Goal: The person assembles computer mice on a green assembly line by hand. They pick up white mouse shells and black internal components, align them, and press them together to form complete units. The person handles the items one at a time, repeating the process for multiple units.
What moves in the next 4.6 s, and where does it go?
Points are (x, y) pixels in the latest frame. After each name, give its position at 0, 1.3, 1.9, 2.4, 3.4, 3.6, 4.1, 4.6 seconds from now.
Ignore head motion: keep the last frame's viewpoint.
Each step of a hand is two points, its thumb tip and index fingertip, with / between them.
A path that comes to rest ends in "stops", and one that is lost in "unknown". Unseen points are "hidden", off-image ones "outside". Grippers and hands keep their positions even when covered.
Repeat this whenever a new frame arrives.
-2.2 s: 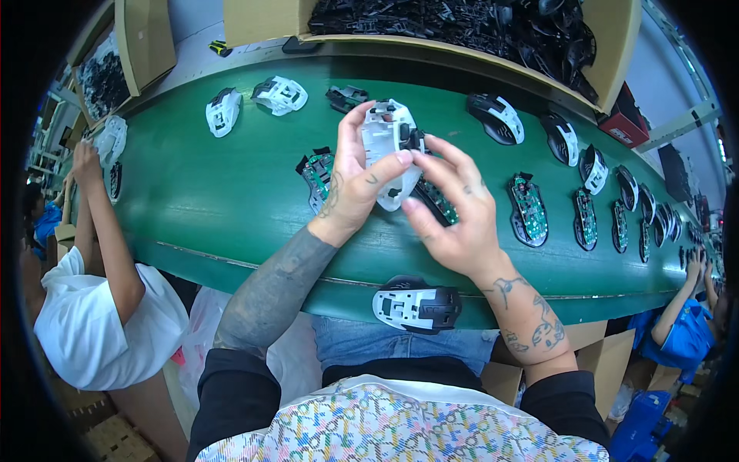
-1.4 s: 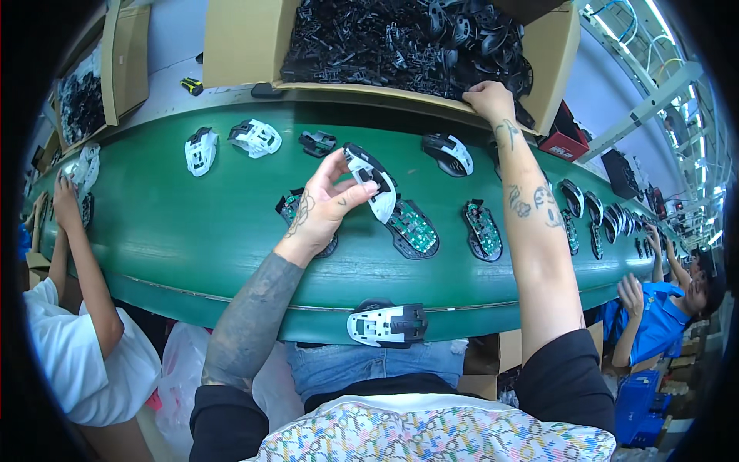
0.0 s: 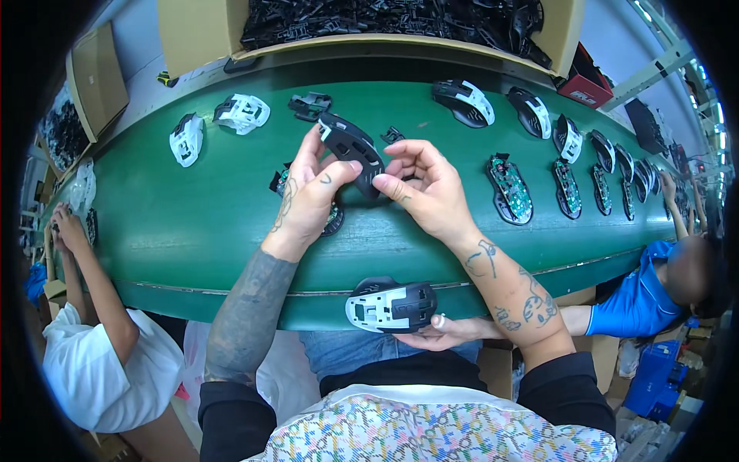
white mouse top shell with black trim: (350, 148) (394, 80) (402, 85) stops
white mouse top shell with black trim: (242, 112) (242, 112) (242, 112) (253, 118) (336, 157) (325, 160) (330, 173) (309, 165)
curved black mouse side panel: (353, 154) (380, 89) (389, 93) stops
small black side-button piece: (393, 135) (393, 135) (401, 131) (395, 132) (376, 151) (368, 153) (349, 163) (336, 162)
left hand: (353, 164)/(344, 123) (271, 108)/(295, 100) (223, 119)/(216, 104) (268, 108)/(235, 90) (339, 159)/(360, 151) (342, 166)/(350, 151) (349, 183)/(328, 130) (341, 186)/(328, 129)
right hand: (378, 185)/(387, 154) (397, 102)/(413, 78) (400, 139)/(411, 125) (389, 150)/(396, 127) (382, 159)/(380, 134) (370, 165)/(371, 139) (362, 167)/(359, 151) (345, 167)/(346, 153)

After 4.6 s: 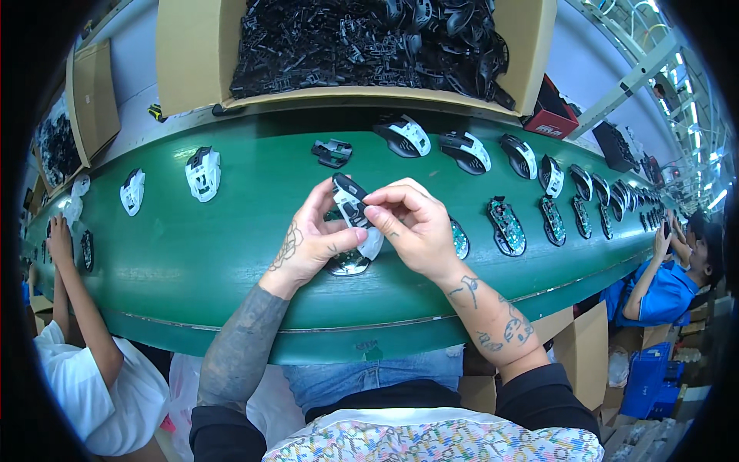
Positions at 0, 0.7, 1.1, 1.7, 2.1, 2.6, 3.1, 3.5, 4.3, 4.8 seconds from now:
white mouse top shell with black trim: (357, 214) (332, 195) (325, 191) (322, 190) (315, 191) (321, 198) (262, 162) (271, 160) stops
white mouse top shell with black trim: (203, 174) (203, 174) (203, 174) (203, 174) (203, 174) (203, 174) (203, 174) (203, 174) (205, 166) (322, 207)
curved black mouse side panel: hidden hidden (342, 178) (350, 180) (324, 195) (326, 206) (258, 175) (267, 172) stops
small black side-button piece: (356, 209) (316, 193) (298, 189) (321, 188) hidden hidden hidden hidden hidden hidden
small black side-button piece: hidden hidden hidden hidden hidden hidden hidden hidden (371, 150) (347, 184)
left hand: (362, 232)/(342, 176) (319, 200)/(307, 160) (310, 195)/(297, 173) (333, 199)/(303, 176) (331, 204)/(309, 177) (334, 208)/(325, 183) (201, 388)/(208, 357) outside (215, 161)/(185, 152) (315, 186)/(322, 172)
right hand: (369, 215)/(368, 201) (496, 58)/(503, 54) (371, 199)/(373, 191) (375, 215)/(376, 202) (362, 227)/(365, 210) (350, 221)/(348, 192) (268, 160)/(290, 136) (350, 80)/(363, 75) (388, 153)/(378, 149) (354, 198)/(353, 190)

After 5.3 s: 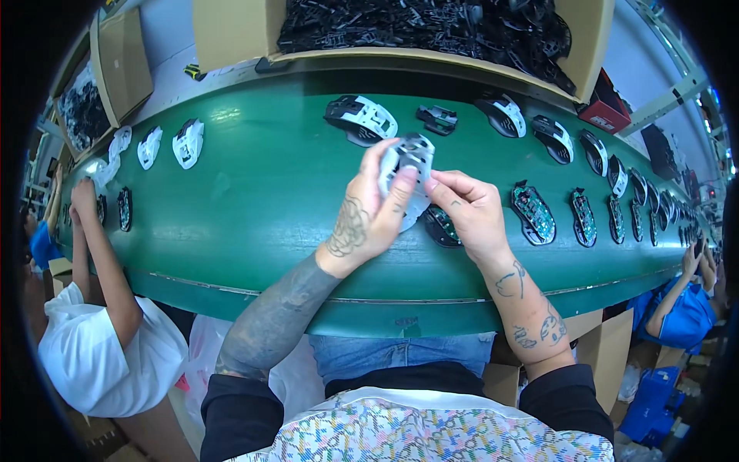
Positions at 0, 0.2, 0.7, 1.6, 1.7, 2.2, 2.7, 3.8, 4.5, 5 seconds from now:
white mouse top shell with black trim: (406, 177) (401, 173) (388, 167) (408, 172) (409, 175) (404, 188) (374, 161) (315, 130) (328, 129) (328, 129)
curved black mouse side panel: hidden hidden hidden (454, 171) (441, 189) (419, 180) (373, 170) hidden hidden hidden
small black side-button piece: (426, 176) (412, 172) (376, 165) (405, 154) (404, 158) hidden hidden hidden hidden hidden
black plastic mouse button cover: (436, 118) (436, 118) (436, 118) (436, 118) (436, 118) (436, 118) (436, 118) (455, 126) (155, 176) hidden
left hand: (408, 170)/(400, 143) (391, 156)/(401, 138) (390, 177)/(370, 135) (398, 159)/(399, 147) (398, 163)/(401, 148) (409, 174)/(406, 151) (376, 175)/(364, 135) (301, 106)/(288, 88) (154, 189)/(133, 199) (275, 312)/(290, 191)
right hand: (429, 187)/(421, 175) (428, 188)/(424, 164) (435, 151)/(438, 127) (457, 165)/(450, 127) (445, 182)/(436, 146) (423, 185)/(423, 147) (398, 188)/(393, 162) (459, 139)/(462, 118) (377, 200)/(375, 179) (612, 179)/(598, 163)

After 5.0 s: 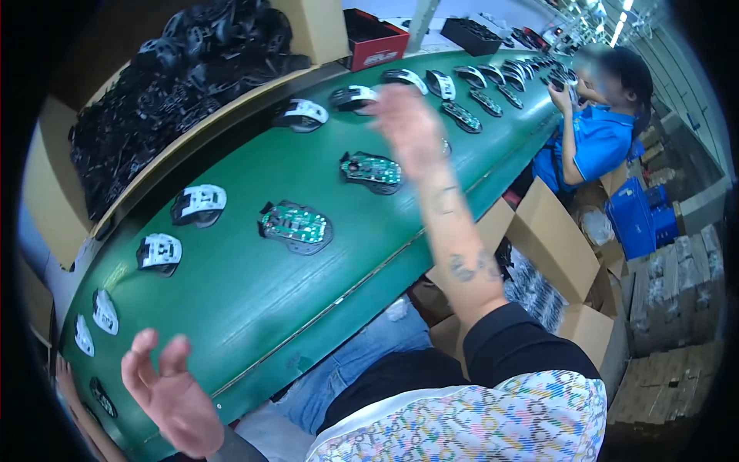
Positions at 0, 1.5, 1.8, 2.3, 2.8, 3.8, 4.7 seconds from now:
black and white mouse top assembly: hidden (460, 198) (451, 185) (198, 245) (210, 261) (201, 266) (204, 287)
right hand: (403, 95)/(381, 92) (493, 181)/(489, 164) (441, 210)/(451, 162) (205, 283)/(188, 209) (217, 294)/(200, 226) (204, 305)/(190, 238) (206, 257)/(183, 297)

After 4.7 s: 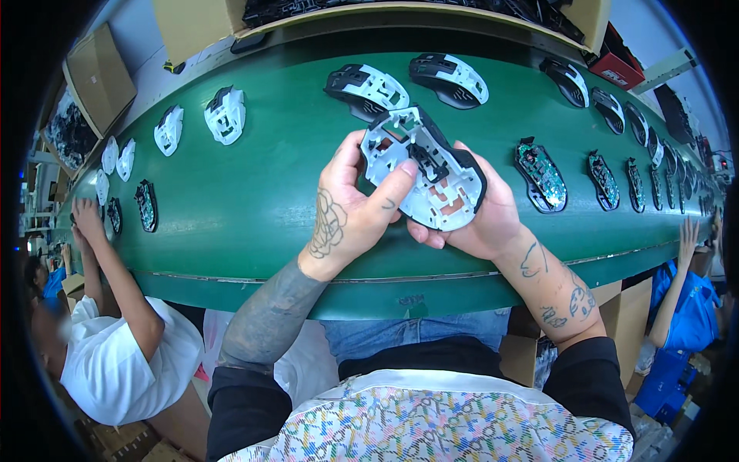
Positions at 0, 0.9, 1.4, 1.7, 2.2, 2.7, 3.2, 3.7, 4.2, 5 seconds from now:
black and white mouse top assembly: (424, 169) (408, 183) (407, 182) (406, 185) (398, 181) (393, 184) (382, 185) (378, 165) (367, 166) (356, 164)
left hand: (414, 168)/(397, 146) (392, 176)/(391, 133) (392, 177)/(383, 156) (388, 181)/(379, 161) (380, 177)/(372, 155) (377, 181)/(367, 165) (369, 177)/(359, 159) (368, 184)/(359, 143) (355, 182)/(354, 148) (346, 181)/(338, 145)
right hand: (464, 144)/(405, 163) (419, 176)/(425, 144) (416, 174)/(427, 154) (412, 177)/(423, 158) (405, 175)/(408, 144) (400, 177)/(400, 154) (392, 174)/(396, 131) (389, 185)/(404, 124) (377, 182)/(392, 123) (366, 178)/(380, 119)

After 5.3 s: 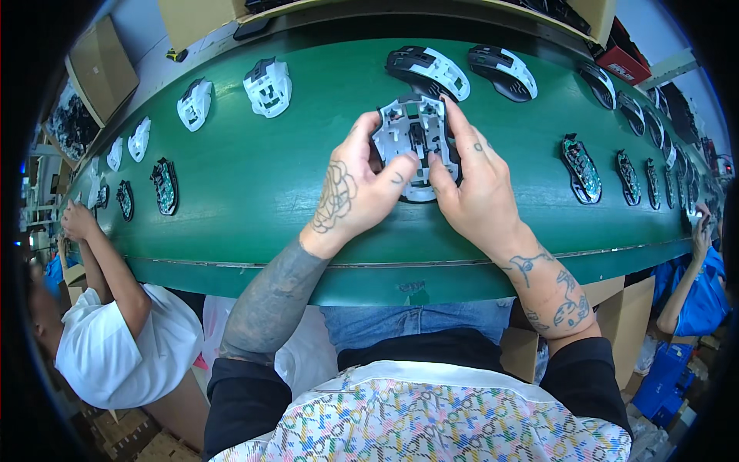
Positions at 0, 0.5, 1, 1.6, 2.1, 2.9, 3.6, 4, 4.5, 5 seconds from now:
black and white mouse top assembly: (415, 146) (400, 156) (394, 154) (386, 155) (380, 151) (373, 156) (373, 139) (370, 145) (366, 142) (358, 149)
left hand: (408, 153)/(393, 122) (401, 153)/(396, 131) (394, 149)/(391, 125) (382, 141)/(371, 125) (377, 144)/(362, 116) (328, 150)/(370, 110) (330, 121)/(352, 107) (332, 126)/(345, 102) (326, 127)/(344, 102) (320, 124)/(339, 111)
right hand: (436, 159)/(447, 98) (428, 167)/(433, 108) (422, 167)/(424, 108) (414, 168)/(414, 109) (393, 170)/(401, 116) (379, 197)/(398, 112) (385, 159)/(401, 107) (383, 152)/(397, 114) (374, 155)/(392, 113) (370, 145)/(380, 117)

